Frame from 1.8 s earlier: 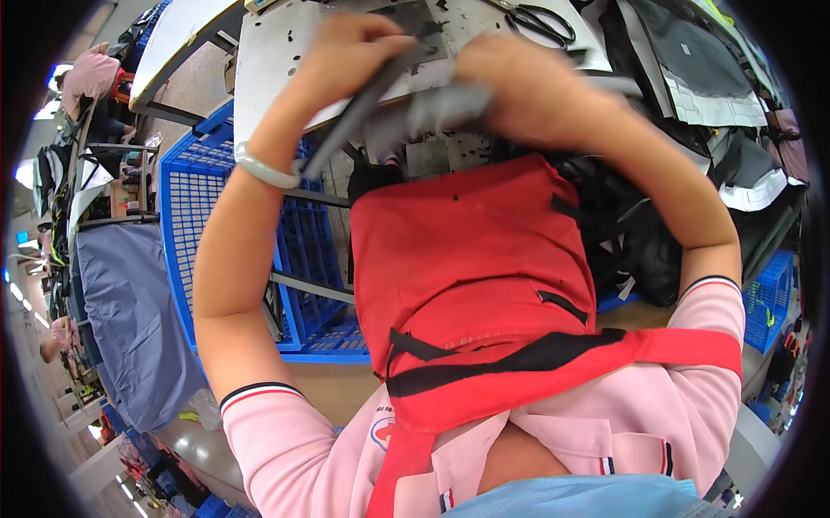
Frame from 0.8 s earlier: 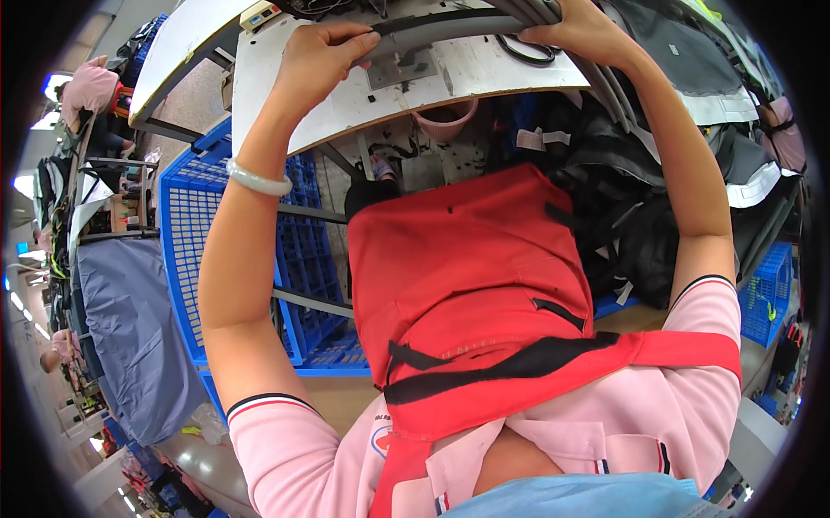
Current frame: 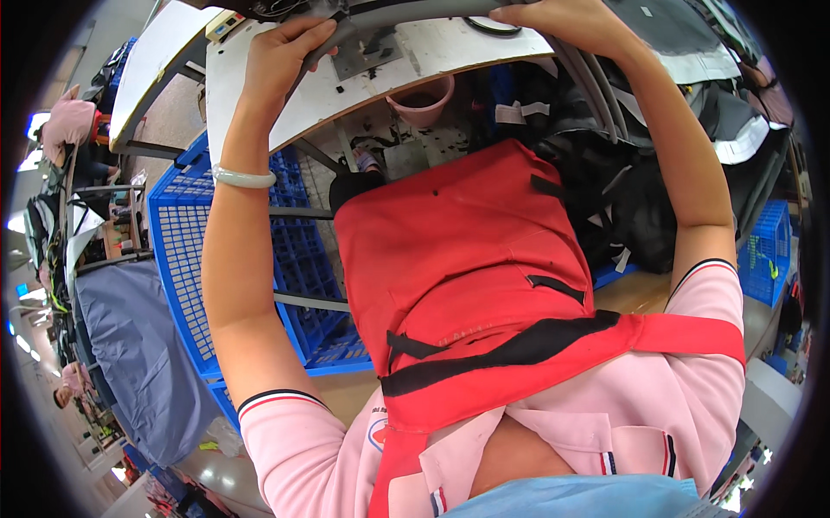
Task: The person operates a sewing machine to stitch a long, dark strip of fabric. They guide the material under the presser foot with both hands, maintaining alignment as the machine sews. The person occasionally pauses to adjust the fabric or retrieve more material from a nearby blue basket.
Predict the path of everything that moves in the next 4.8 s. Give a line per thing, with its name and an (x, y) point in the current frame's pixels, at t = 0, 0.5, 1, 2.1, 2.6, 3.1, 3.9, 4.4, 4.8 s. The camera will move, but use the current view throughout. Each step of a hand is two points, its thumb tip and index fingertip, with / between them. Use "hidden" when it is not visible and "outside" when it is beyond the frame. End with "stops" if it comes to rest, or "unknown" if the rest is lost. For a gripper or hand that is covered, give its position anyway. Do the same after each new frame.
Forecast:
long chain of gray and black fabric strips: (348, 23) (302, 45) (291, 84) (344, 221) (355, 34) (345, 21) (330, 147) (343, 57) (332, 37)
bundle of gray fabric strips: (577, 62) (585, 54) (701, 370) hidden hidden hidden hidden hidden hidden
bundle of gray fabric strips: hidden hidden hidden hidden hidden hidden (468, 53) (474, 11) outside
left hand: (330, 26)/(333, 23) (311, 18)/(315, 19) (293, 69)/(286, 68) (456, 181)/(459, 182) (343, 34)/(338, 31) (336, 21)/(335, 21) (368, 80)/(372, 71) (333, 50)/(336, 46) (326, 31)/(324, 30)
right hand: (502, 16)/outside (513, 1)/outside (733, 333)/(743, 301) (468, 199)/(421, 162) (420, 30)/(412, 6) (404, 17)/outside (385, 130)/(362, 115) (459, 43)/outside (435, 26)/outside

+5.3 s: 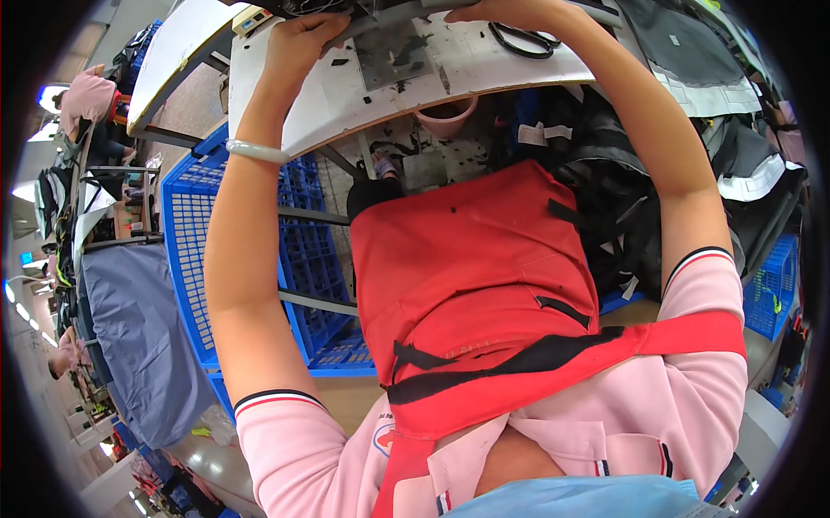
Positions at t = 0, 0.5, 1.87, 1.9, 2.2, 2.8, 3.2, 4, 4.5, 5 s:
long chain of gray and black fabric strips: (355, 26) (426, 92) (320, 108) (331, 118) (353, 158) (374, 67) (378, 37) (303, 110) (377, 140) (378, 51)
bundle of gray fabric strips: (499, 5) (479, 111) (478, 37) (484, 81) (481, 107) (554, 25) (535, 21) (519, 54) (504, 96) (569, 26)
left hand: (344, 20)/(349, 21) (442, 46)/(440, 50) (364, 43)/(363, 41) (382, 55)/(377, 52) (424, 63)/(425, 65) (359, 68)/(363, 64) (372, 38)/(370, 36) (330, 45)/(327, 43) (388, 131)/(391, 134) (368, 49)/(362, 46)
right hand: (456, 20)/outside (399, 166)/(393, 159) (472, 62)/(455, 29) (463, 91)/(439, 65) (406, 135)/(390, 120) (553, 64)/(515, 8) (524, 39)/outside (527, 49)/(506, 29) (499, 101)/(488, 76) (533, 43)/(535, 8)

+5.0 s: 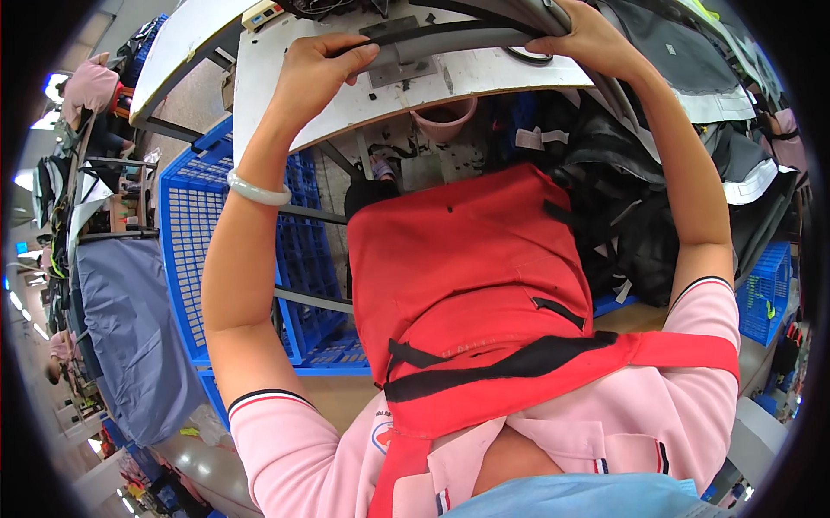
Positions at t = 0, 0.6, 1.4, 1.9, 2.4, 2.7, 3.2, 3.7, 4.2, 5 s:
long chain of gray and black fabric strips: (386, 48) (375, 24) (376, 140) (401, 137) (394, 47) (381, 35) (326, 38) (293, 92) (391, 257) (332, 236)
bundle of gray fabric strips: (571, 32) (571, 34) (492, 96) (592, 41) (603, 57) (595, 50) (594, 43) (724, 361) hidden hidden
left hand: (377, 46)/(371, 43) (365, 20)/(369, 21) (384, 137)/(387, 138) (380, 121)/(389, 143) (387, 46)/(382, 47) (375, 34)/(374, 34) (329, 15)/(336, 10) (301, 73)/(293, 71) (576, 286)/(584, 285) (471, 233)/(467, 236)
right hand: (535, 48)/(539, 14) (520, 23)/outside (497, 108)/(474, 75) (582, 69)/(573, 32) (563, 36)/outside (555, 25)/outside (563, 16)/outside (726, 381)/(734, 345) (533, 268)/(530, 219) (484, 231)/(454, 206)

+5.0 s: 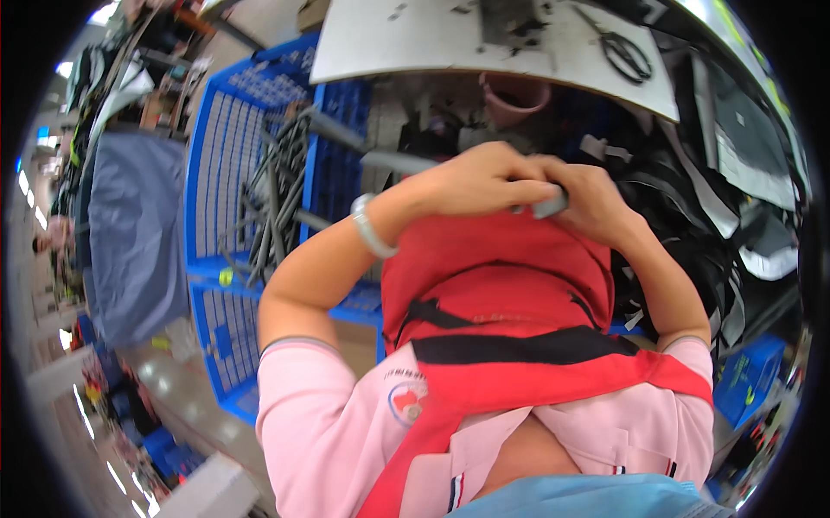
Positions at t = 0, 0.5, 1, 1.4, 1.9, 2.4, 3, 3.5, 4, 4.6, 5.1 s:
long chain of gray and black fabric strips: (402, 163) (507, 13) outside outside (462, 82) (485, 9) outside (457, 72) (462, 99) (485, 9) outside
bundle of gray fabric strips: hidden hidden hidden (621, 57) (611, 69) (612, 33) (603, 20) (581, 88) (590, 92) (627, 39) (641, 50)
left hand: (545, 200)/(535, 205) (511, 9)/(502, 8) outside outside (476, 65)/(470, 69) (480, 1)/(469, 2) outside (510, 35)/(503, 27) (502, 70)/(497, 77) (475, 2)/(465, 2) outside
right hand: (549, 207)/(530, 174) (558, 33)/(555, 9) (557, 17)/outside (564, 41)/(565, 22) (548, 81)/(554, 51) (575, 49)/(582, 11) (570, 28)/outside (513, 99)/(505, 76) (521, 113)/(507, 91) (592, 46)/(602, 0) (584, 25)/outside

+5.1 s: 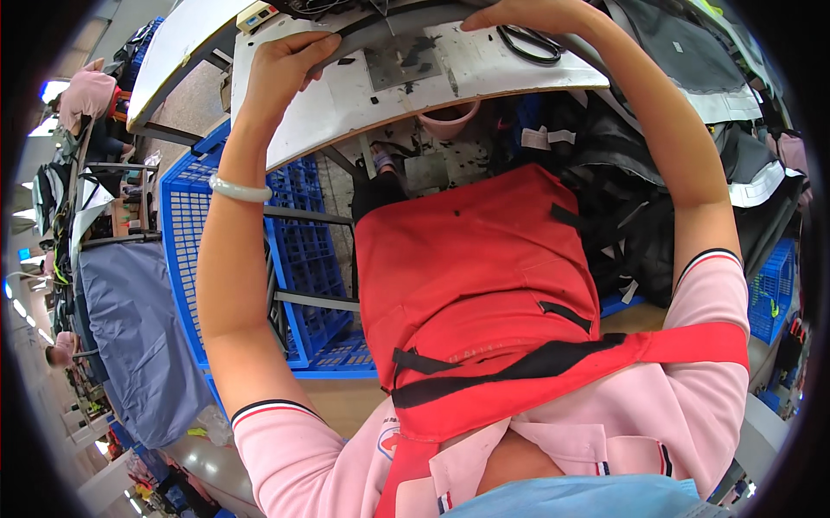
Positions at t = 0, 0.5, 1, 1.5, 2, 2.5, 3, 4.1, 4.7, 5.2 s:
long chain of gray and black fabric strips: (348, 39) (365, 156) (386, 119) (386, 35) (370, 20) (355, 204) (380, 57) (309, 115) (395, 136) (369, 49)
bundle of gray fabric strips: (545, 26) (474, 124) (505, 51) (545, 29) (563, 31) (500, 121) (562, 58) (553, 60) (561, 75) (570, 52)
left hand: (336, 40)/(337, 41) (418, 86)/(412, 82) (385, 107)/(392, 112) (379, 38)/(374, 35) (353, 18)/(359, 16) (437, 56)/(441, 65) (373, 59)/(367, 56) (344, 60)/(341, 58) (386, 144)/(385, 152) (359, 46)/(359, 46)
right hand: (471, 26)/outside (420, 175)/(402, 155) (502, 89)/(489, 28) (491, 39)/outside (476, 10)/outside (440, 168)/(421, 155) (529, 50)/(529, 30) (523, 62)/(503, 23) (552, 83)/(532, 26) (530, 34)/(528, 16)

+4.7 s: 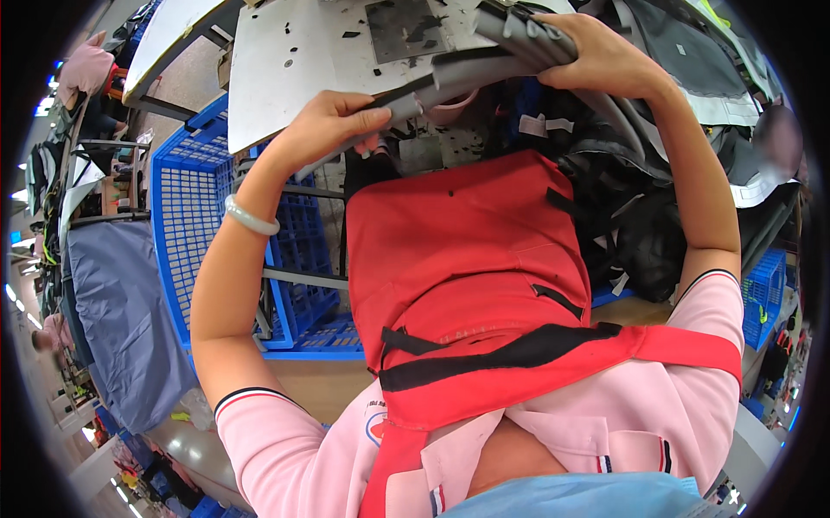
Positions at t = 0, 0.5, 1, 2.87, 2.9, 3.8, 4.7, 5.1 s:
long chain of gray and black fabric strips: (396, 106) (376, 22) (374, 7) (389, 245) (381, 241) (335, 220) (247, 233) (317, 216)
bundle of gray fabric strips: (564, 58) (574, 39) (572, 32) hidden hidden hidden hidden hidden
left hand: (386, 114)/(384, 124) (366, 18)/(366, 20) (365, 6)/(368, 8) (480, 259)/(475, 251) (483, 256)/(479, 250) (334, 244)/(328, 213) (241, 385)/(240, 387) (263, 256)/(257, 242)
right hand: (554, 65)/(538, 11) (536, 18)/(535, 3) (534, 7)/outside (544, 248)/(525, 248) (541, 251)/(522, 254) (461, 217)/(458, 197) (498, 186)/(502, 162) (492, 231)/(474, 206)

